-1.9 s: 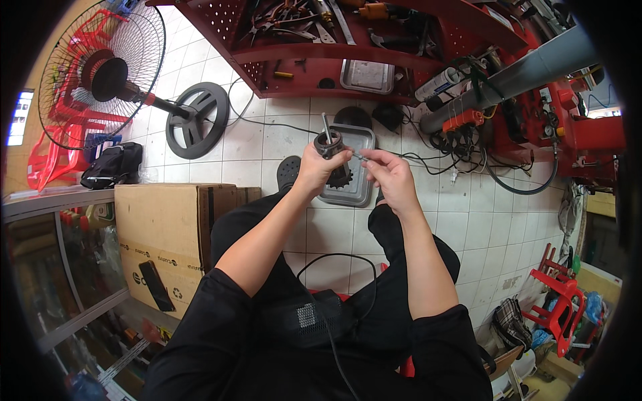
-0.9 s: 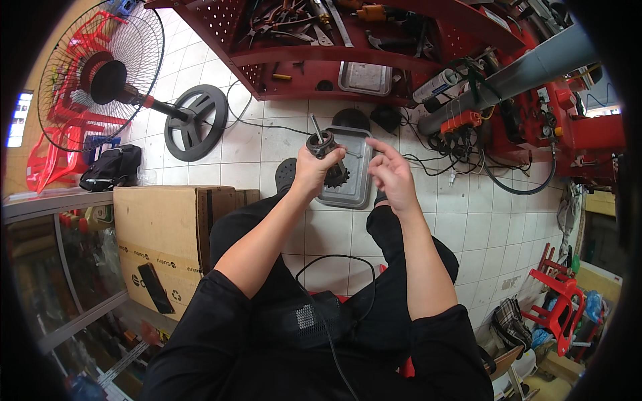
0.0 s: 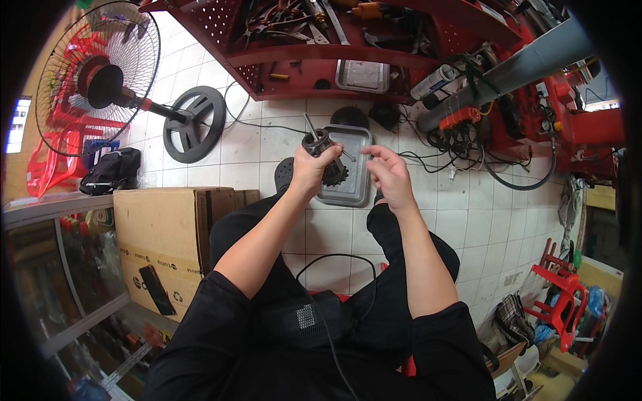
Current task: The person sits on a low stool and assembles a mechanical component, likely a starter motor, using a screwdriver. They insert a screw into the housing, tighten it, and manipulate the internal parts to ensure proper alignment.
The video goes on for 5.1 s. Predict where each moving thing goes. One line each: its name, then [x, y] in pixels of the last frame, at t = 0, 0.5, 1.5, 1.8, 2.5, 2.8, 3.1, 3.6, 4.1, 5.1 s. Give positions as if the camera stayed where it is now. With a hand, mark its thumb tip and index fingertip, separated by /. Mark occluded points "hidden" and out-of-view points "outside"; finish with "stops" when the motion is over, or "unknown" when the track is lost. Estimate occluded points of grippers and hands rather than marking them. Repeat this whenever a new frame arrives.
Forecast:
small metal hex key: [348, 155] [342, 152] [354, 158] [350, 158] [350, 157] [351, 157] [352, 158] [361, 169] hidden hidden
left hand: [340, 148]/[334, 145] [333, 144]/[328, 141] [343, 151]/[335, 146] [342, 151]/[334, 147] [341, 150]/[333, 145] [343, 151]/[335, 146] [342, 150]/[336, 148] [353, 161]/[345, 152] [323, 136]/[318, 142] [318, 131]/[321, 136]
right hand: [369, 164]/[361, 157] [361, 169]/[350, 167] [357, 161]/[357, 159] [355, 161]/[357, 157] [355, 160]/[356, 160] [356, 162]/[360, 157] [360, 165]/[361, 158] [371, 156]/[359, 163] [368, 170]/[364, 185] [345, 159]/[345, 165]

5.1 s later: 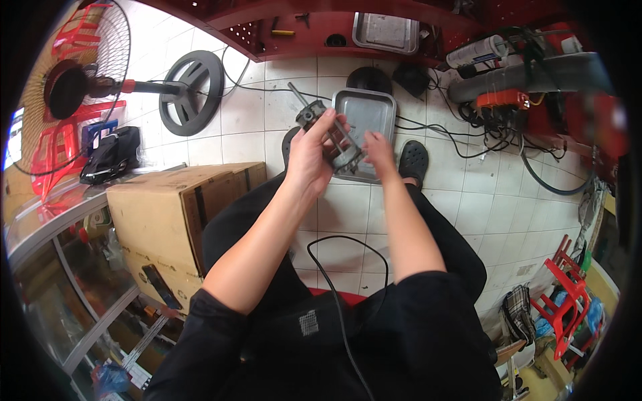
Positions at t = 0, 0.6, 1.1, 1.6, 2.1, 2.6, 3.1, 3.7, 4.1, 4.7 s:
cylindrical metal assembly with toothed end and rod: [331, 136] [360, 132] [357, 118] [366, 131] [378, 136] [369, 163] [371, 157] [337, 141] [328, 133] [327, 133]
left hand: [330, 110]/[334, 116] [359, 127]/[365, 113] [359, 134]/[362, 108] [362, 127]/[368, 125] [358, 145]/[352, 124] [376, 172]/[375, 145] [385, 173]/[372, 140] [308, 106]/[322, 111] [295, 100]/[314, 105] [294, 99]/[308, 104]
right hand: [365, 132]/[365, 137] [382, 168]/[370, 175] [382, 152]/[380, 156] [379, 157]/[388, 157] [387, 154]/[392, 162] [376, 172]/[386, 165] [382, 164]/[387, 148] [390, 133]/[366, 149] [381, 143]/[379, 170] [377, 147]/[376, 165]

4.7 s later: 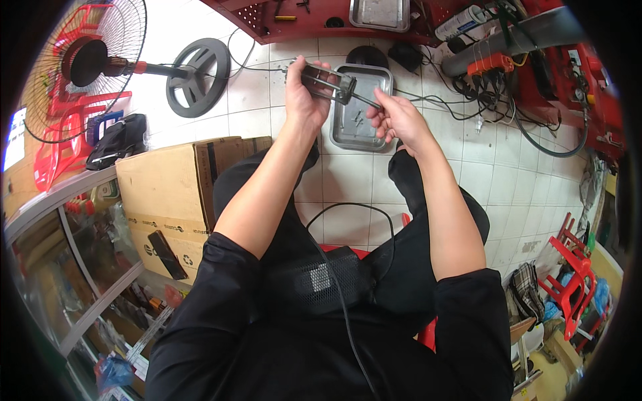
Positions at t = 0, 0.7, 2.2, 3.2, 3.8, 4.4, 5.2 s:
cylindrical metal assembly with toothed end and rod: [328, 84] [322, 84] [342, 91] [361, 173] [369, 166] [380, 147] [380, 161]
left hand: [298, 57]/[311, 63] [297, 63]/[305, 65] [317, 61]/[326, 64] [359, 175]/[356, 156] [367, 180]/[366, 157] [190, 87]/[208, 95] [114, 40]/[117, 63]
right hand: [372, 93]/[373, 111] [354, 104]/[358, 99] [371, 106]/[369, 117] [350, 186]/[359, 157] [352, 172]/[362, 149] [368, 165]/[380, 149] [361, 176]/[372, 157]

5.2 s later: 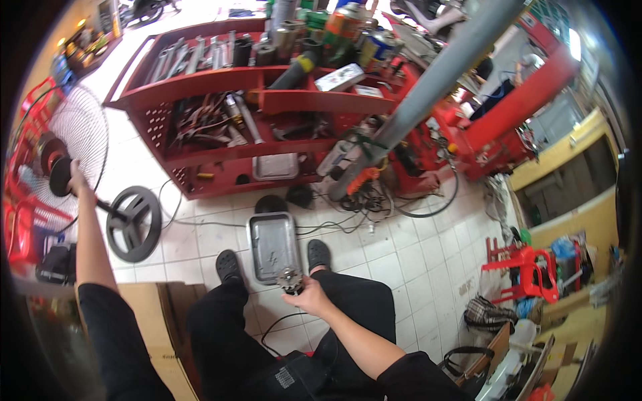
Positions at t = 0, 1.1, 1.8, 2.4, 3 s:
cylindrical metal assembly with toothed end and rod: [291, 282] [280, 262] [272, 244] [275, 242] [278, 240]
black and red pedestal fan: [66, 180] [72, 194] stops
left hand: [74, 159]/[70, 183] [111, 184]/[110, 177] [260, 224]/[267, 219] [268, 225]/[271, 221] [269, 219]/[275, 219]
right hand: [280, 295]/[285, 281] [278, 280]/[284, 264] [275, 262]/[275, 248] stops

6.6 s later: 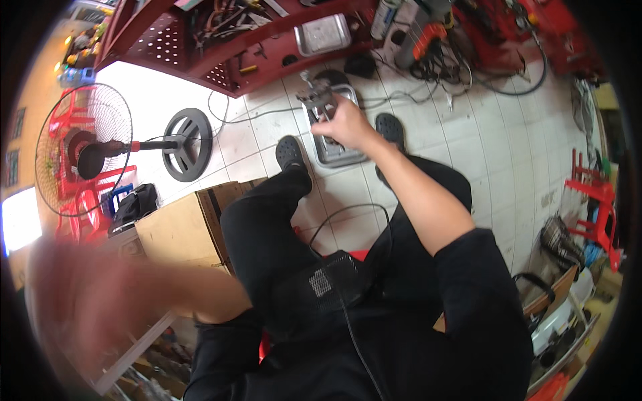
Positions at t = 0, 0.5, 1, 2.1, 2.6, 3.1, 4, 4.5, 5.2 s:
cylindrical metal assembly with toothed end and rod: [320, 104] [317, 115] [337, 123] [334, 124] [330, 120] [328, 117] [306, 117] [296, 116] [331, 114]
right hand: [321, 126]/[324, 104] [320, 137]/[328, 107] [339, 108]/[358, 117] [339, 112]/[348, 112] [338, 108]/[344, 105] [345, 97]/[342, 85] [382, 61]/[341, 82] [342, 91]/[332, 111] [328, 142]/[327, 125]

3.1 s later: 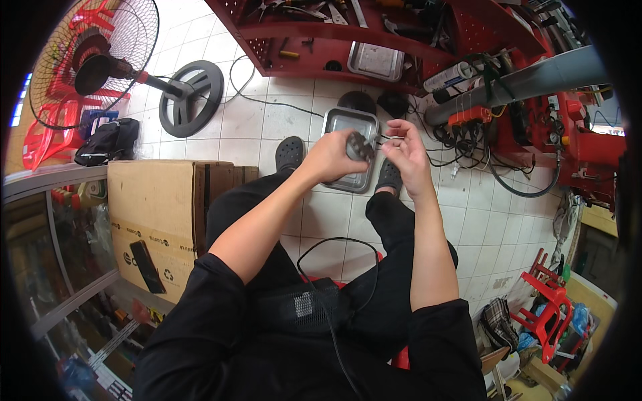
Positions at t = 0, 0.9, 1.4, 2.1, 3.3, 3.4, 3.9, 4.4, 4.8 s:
cylindrical metal assembly with toothed end and rod: [358, 148] [341, 141] [336, 138] [364, 148] [369, 149] [364, 150] stops
left hand: [365, 163]/[358, 145] [337, 114]/[353, 111] [318, 108]/[359, 104] [369, 155]/[373, 124] [366, 140]/[366, 132] [361, 138]/[363, 130] [366, 139]/[367, 129] [363, 140]/[365, 128] [361, 139]/[363, 127]
right hand: [390, 142]/[388, 126] [439, 126]/[390, 123] [389, 134]/[366, 145] [350, 173]/[353, 154] [348, 167]/[359, 145] stops

